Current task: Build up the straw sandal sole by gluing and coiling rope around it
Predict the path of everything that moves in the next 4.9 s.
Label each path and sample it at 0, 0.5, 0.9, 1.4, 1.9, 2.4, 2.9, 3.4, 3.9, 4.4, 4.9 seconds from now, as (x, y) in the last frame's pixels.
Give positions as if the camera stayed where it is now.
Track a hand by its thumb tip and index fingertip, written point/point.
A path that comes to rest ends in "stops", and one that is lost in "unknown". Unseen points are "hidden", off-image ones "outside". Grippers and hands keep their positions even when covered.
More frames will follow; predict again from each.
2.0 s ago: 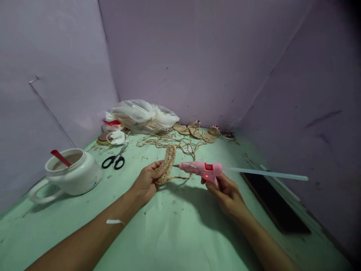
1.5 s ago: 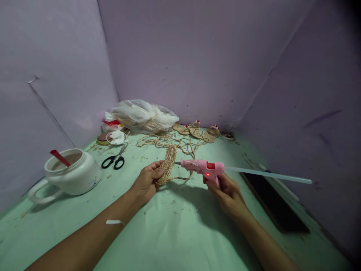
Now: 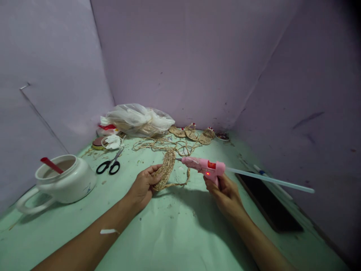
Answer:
pink hot glue gun: (207, 167) (209, 166) (210, 165) (218, 150) (220, 154) stops
coiled straw sandal sole: (165, 170) (166, 171) (166, 170) (164, 178) (162, 187) (160, 192) (159, 193) (161, 192) stops
twisted straw rope: (187, 154) (187, 154) (187, 154) (187, 154) (187, 154) (178, 166) (177, 168) (178, 168) (176, 167) (172, 166) (177, 165)
left hand: (164, 177)/(163, 167) (164, 177)/(163, 167) (165, 177)/(164, 167) (162, 183)/(163, 174) (161, 191)/(160, 182) (154, 193)/(158, 190) (154, 214)/(155, 199) (157, 210)/(156, 199) (157, 212)/(155, 205) (157, 212)/(158, 201) (157, 212)/(158, 200)
right hand: (205, 180)/(204, 175) (207, 179)/(205, 175) (207, 179)/(207, 176) (218, 157)/(218, 162) (219, 154)/(223, 157) (174, 200)/(173, 200) (173, 203)/(177, 207) (172, 203)/(173, 206) (172, 209)/(172, 213) (175, 206)/(172, 213) (172, 199)/(174, 204)

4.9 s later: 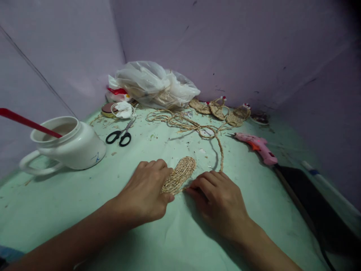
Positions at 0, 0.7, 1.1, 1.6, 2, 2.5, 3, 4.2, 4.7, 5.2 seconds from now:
twisted straw rope: (221, 149) (218, 149) (224, 150) (223, 148) (224, 147) (224, 146) (224, 146) (229, 134) (232, 135) (236, 135)
left hand: (171, 195)/(173, 182) (180, 193)/(172, 181) (174, 188)/(173, 178) (175, 188)/(175, 179) (174, 188)/(175, 178) (174, 187)/(175, 179) (170, 187)/(179, 179) (180, 184)/(185, 177) unknown
right hand: (191, 185)/(192, 190) (190, 182)/(191, 187) (196, 183)/(198, 187) (197, 179)/(197, 179) (205, 175)/(208, 180) (203, 171)/(207, 173) (204, 177)/(191, 158) (184, 183)/(188, 180) unknown

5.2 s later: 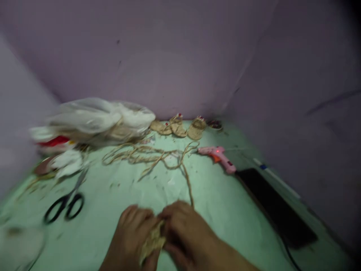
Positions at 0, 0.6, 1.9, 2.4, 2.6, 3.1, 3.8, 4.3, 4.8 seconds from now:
coiled straw sandal sole: (152, 241) (151, 256) (146, 267) (147, 266) (147, 267) outside (138, 265) (139, 264) outside
twisted straw rope: (187, 179) (181, 194) (181, 210) (180, 210) (180, 211) (181, 218) (179, 213) (180, 212) (181, 222)
left hand: (149, 241)/(159, 223) (156, 257)/(161, 238) (151, 256)/(156, 254) (153, 252)/(155, 255) (153, 251)/(155, 256) (149, 256)/(153, 240) (79, 229)/(81, 240) (94, 218)/(79, 262) (117, 223)/(125, 218)
right hand: (161, 243)/(161, 238) (166, 251)/(165, 254) (163, 254)/(158, 257) (164, 252)/(158, 257) (164, 251)/(158, 257) (163, 252)/(159, 256) (164, 251)/(158, 256) (164, 252)/(158, 257) (156, 254)/(157, 241)

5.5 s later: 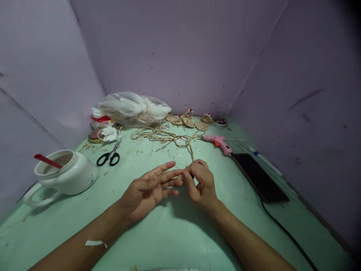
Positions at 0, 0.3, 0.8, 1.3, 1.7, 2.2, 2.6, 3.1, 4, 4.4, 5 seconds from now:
twisted straw rope: (191, 148) (191, 148) (191, 148) (191, 149) (191, 148) (186, 149) (180, 146) (184, 146) (192, 148) (192, 148) (195, 149)
left hand: (163, 178)/(174, 165) (135, 153)/(142, 141) (169, 183)/(171, 172) (169, 185)/(173, 176) (170, 185)/(174, 176) (167, 185)/(170, 183) (167, 183)/(169, 186) (165, 185)/(168, 185) (168, 186)/(173, 185) stops
right hand: (184, 173)/(185, 183) (204, 163)/(206, 178) (185, 174)/(185, 158) (177, 185)/(175, 160) (180, 183)/(174, 164) (173, 185)/(171, 185) (173, 184)/(171, 186) (174, 185)/(174, 186) stops

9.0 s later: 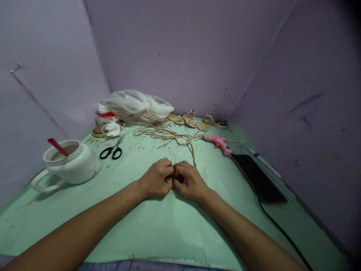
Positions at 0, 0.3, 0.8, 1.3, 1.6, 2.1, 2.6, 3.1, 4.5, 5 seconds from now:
coiled straw sandal sole: (169, 178) (169, 179) (169, 178) (170, 176) (174, 173) (177, 173) (178, 173) (174, 167) (172, 175) (173, 177)
left hand: (169, 179)/(172, 182) (169, 179)/(172, 182) (169, 179)/(172, 182) (169, 179)/(173, 179) (167, 177)/(172, 166) (176, 180)/(176, 170) (176, 179)/(176, 175) (170, 172)/(172, 164) (172, 183)/(175, 172) (173, 182)/(178, 179)
right hand: (177, 181)/(178, 182) (177, 181)/(178, 182) (178, 180)/(178, 182) (181, 170)/(179, 170) (196, 157)/(193, 157) (191, 176)/(190, 166) (184, 180)/(182, 168) (202, 153)/(205, 147) (178, 181)/(176, 171) (178, 180)/(175, 175)

